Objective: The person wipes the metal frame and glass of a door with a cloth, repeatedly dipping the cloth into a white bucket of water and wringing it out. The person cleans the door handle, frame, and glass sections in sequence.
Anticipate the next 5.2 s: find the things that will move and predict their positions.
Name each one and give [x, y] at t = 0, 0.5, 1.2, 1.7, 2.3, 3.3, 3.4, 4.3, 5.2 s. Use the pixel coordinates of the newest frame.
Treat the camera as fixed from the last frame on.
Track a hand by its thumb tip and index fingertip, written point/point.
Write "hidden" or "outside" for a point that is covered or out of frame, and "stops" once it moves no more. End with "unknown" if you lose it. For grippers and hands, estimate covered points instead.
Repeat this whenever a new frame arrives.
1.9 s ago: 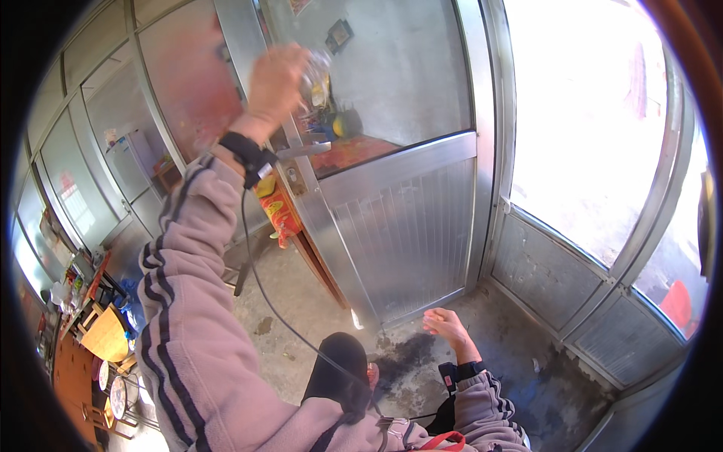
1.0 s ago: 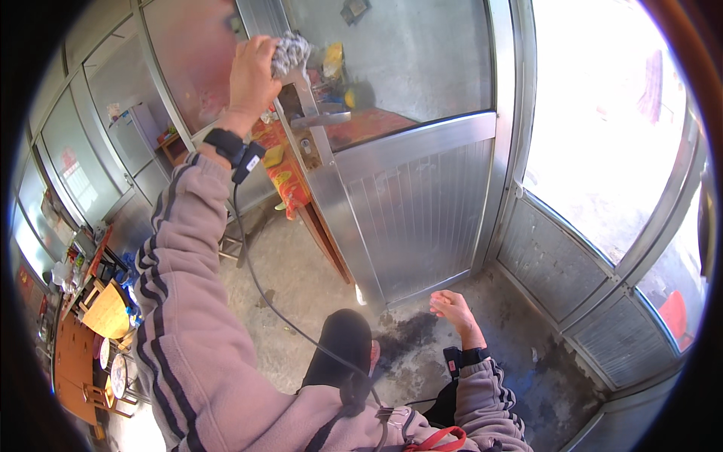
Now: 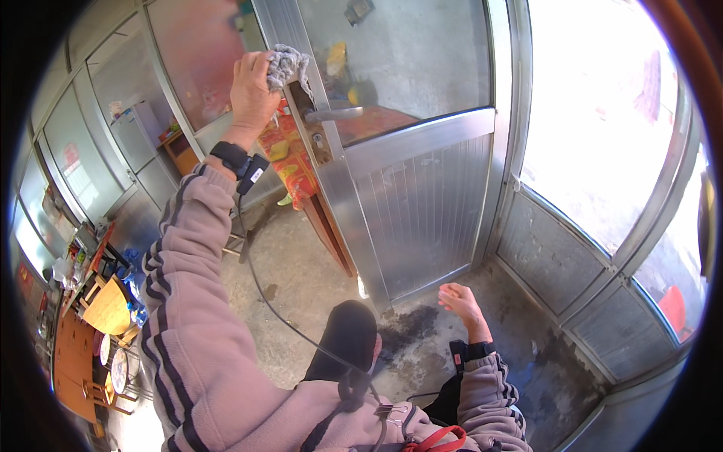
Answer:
grey cleaning cloth: [288, 67] [294, 107] [294, 143] [323, 86] [325, 82] [349, 160] [351, 166] [331, 147] [275, 95]
metal door with glass pane and lever handle: [420, 140] [417, 138] [405, 141] [401, 141] [402, 141] [402, 141] [402, 141] [400, 141] [397, 144]
left hand: [274, 77]/[274, 53] [300, 115]/[291, 99] [301, 153]/[292, 141] [304, 86]/[316, 70] [310, 85]/[323, 67] [340, 157]/[343, 152] [341, 166]/[344, 160] [319, 147]/[328, 136] [271, 107]/[266, 78]
right hand: [439, 291]/[441, 289] [439, 297]/[441, 293] [431, 319]/[436, 318] [425, 311]/[431, 308] [429, 313]/[434, 308] [424, 313]/[430, 307] [426, 314]/[433, 307] [423, 314]/[430, 309] [418, 313]/[426, 306]

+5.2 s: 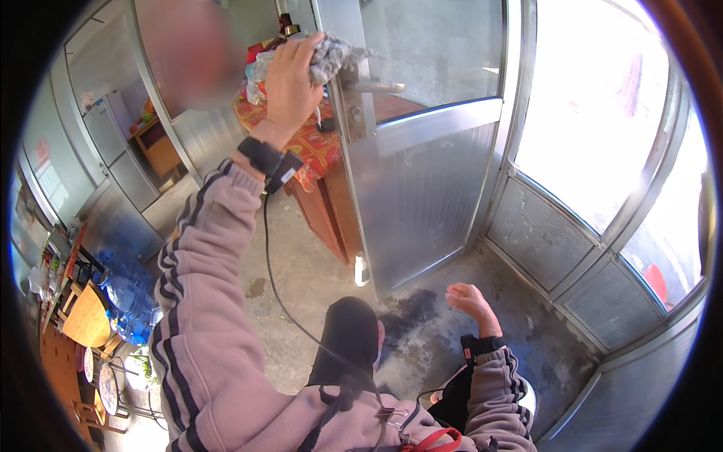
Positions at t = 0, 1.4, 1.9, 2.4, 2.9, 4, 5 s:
grey cleaning cloth: [331, 56] [304, 43] [386, 137] [454, 182] [381, 74] [381, 37] [339, 40]
metal door with glass pane and lever handle: [437, 124] [435, 124] [433, 122] [433, 122] [418, 126] [431, 131] [432, 134]
left hand: [320, 70]/[327, 36] [316, 55]/[296, 30] [390, 157]/[385, 114] [442, 222]/[436, 145] [342, 62]/[316, 45] [356, 65]/[331, 60] [358, 68]/[334, 61]
right hand: [446, 294]/[448, 287] [442, 296]/[444, 289] [449, 268]/[464, 231] [453, 186]/[462, 160] [375, 77]/[380, 48] [364, 44]/[379, 31] [330, 49]/[336, 30]

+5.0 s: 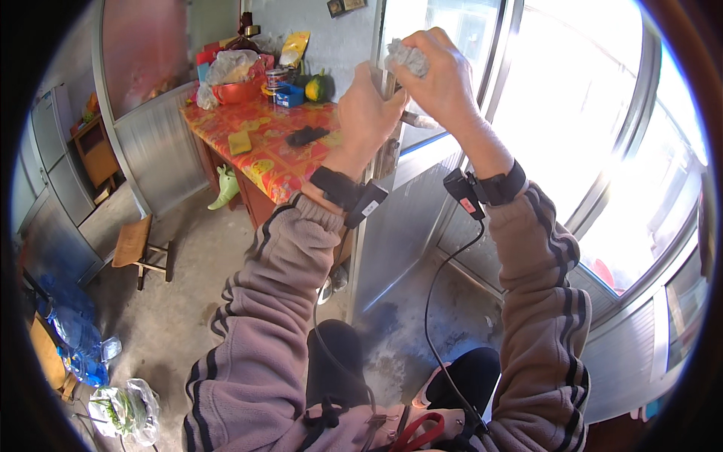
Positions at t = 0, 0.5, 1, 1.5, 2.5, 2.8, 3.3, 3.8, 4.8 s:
grey cleaning cloth: [407, 59] [422, 56] [412, 64] [409, 62] [434, 48] [428, 98] [436, 104] [459, 128] [449, 114]
left hand: [407, 92]/[375, 76] [412, 91]/[378, 76] [410, 90]/[374, 74] [409, 91]/[374, 74] [415, 91]/[379, 71] [420, 92]/[383, 71] [411, 76]/[382, 68] stops
right hand: [394, 65]/[404, 47] [404, 64]/[413, 46] [405, 70]/[413, 52] [399, 70]/[406, 50] [411, 55]/[424, 45] [416, 92]/[422, 86] [431, 90]/[431, 88] [450, 120]/[457, 108] [437, 113]/[445, 99]

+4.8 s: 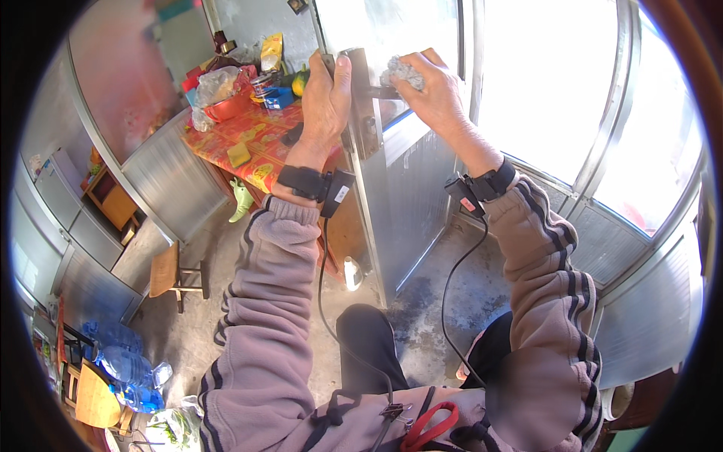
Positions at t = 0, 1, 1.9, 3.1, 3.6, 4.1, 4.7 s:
grey cleaning cloth: [403, 76] [413, 132] [390, 144] [382, 157] [391, 157] [384, 167] [414, 134]
metal door with glass pane and lever handle: [410, 131] [420, 119] [431, 118] [439, 120] [440, 119] [440, 119] [454, 111]
left hand: [346, 55]/[328, 55] [344, 56]/[324, 52] [347, 51]/[314, 52] [372, 57]/[343, 47] [368, 56]/[345, 50] [370, 52]/[348, 50] [381, 49]/[343, 39]
right hand: [389, 79]/[396, 63] [406, 122]/[419, 105] [380, 145]/[384, 126] [381, 178]/[382, 158] [384, 174]/[389, 150] [381, 187]/[383, 161] [406, 125]/[405, 99]

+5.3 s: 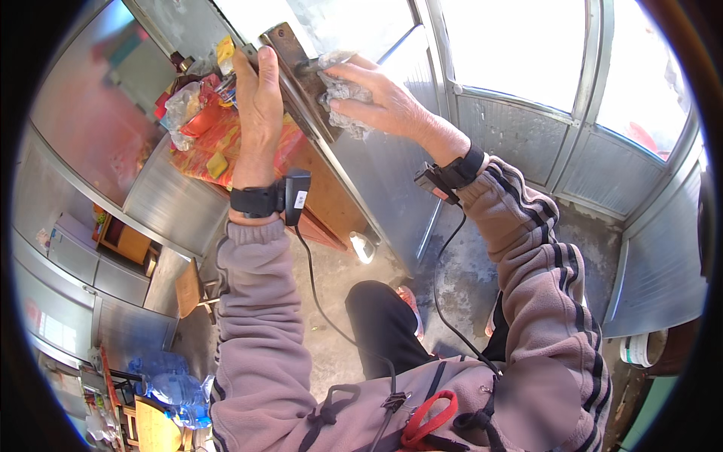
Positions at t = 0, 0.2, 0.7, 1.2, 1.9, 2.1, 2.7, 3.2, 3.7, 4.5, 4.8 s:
grey cleaning cloth: [345, 95] [358, 128] [344, 101] [355, 142] [350, 178] [328, 144] [339, 164] [357, 147] [359, 148] [353, 142] [351, 138]
left hand: [267, 42]/[255, 40] [265, 43]/[255, 45] [258, 47]/[245, 47] [261, 46]/[245, 43] [267, 40]/[254, 35] [266, 41]/[254, 36] [266, 41]/[257, 36] [263, 45]/[247, 42] [263, 43]/[236, 47] stops
right hand: [335, 108]/[325, 72] [351, 137]/[339, 102] [338, 114]/[319, 76] [351, 155]/[345, 116] [351, 196]/[337, 164] [345, 175]/[327, 144] [357, 182]/[336, 166] [354, 153]/[349, 115] [352, 150]/[351, 112] [348, 154]/[346, 114] [347, 151]/[345, 111]

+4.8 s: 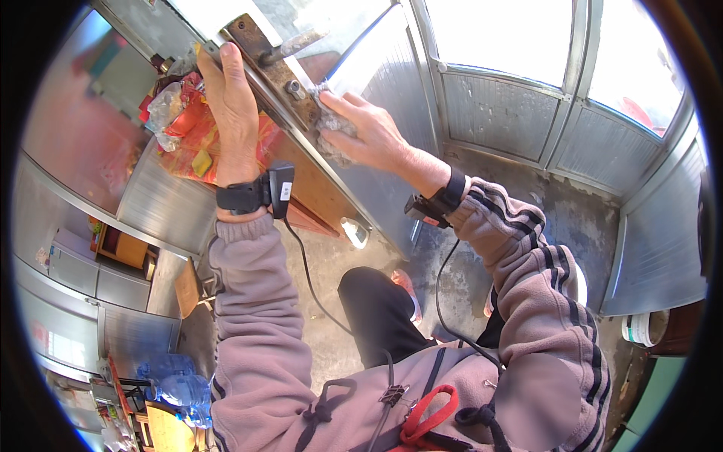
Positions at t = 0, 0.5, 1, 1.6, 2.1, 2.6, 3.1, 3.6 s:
grey cleaning cloth: [333, 124] [333, 129] [327, 102] [332, 101] [347, 120] [264, 13] outside outside
metal door with glass pane and lever handle: [363, 56] [363, 56] [364, 53] [367, 51] [362, 49] [349, 72] [334, 39] [344, 33]
left hand: [226, 43]/[210, 43] [228, 40]/[206, 48] [228, 42]/[208, 46] [225, 43]/[217, 39] [232, 39]/[219, 39] [251, 21]/[221, 19] [256, 4]/outside outside
right hand: [329, 138]/[326, 97] [329, 138]/[328, 98] [325, 119]/[315, 76] [335, 123]/[305, 81] [350, 129]/[322, 98] [249, 12]/outside outside outside

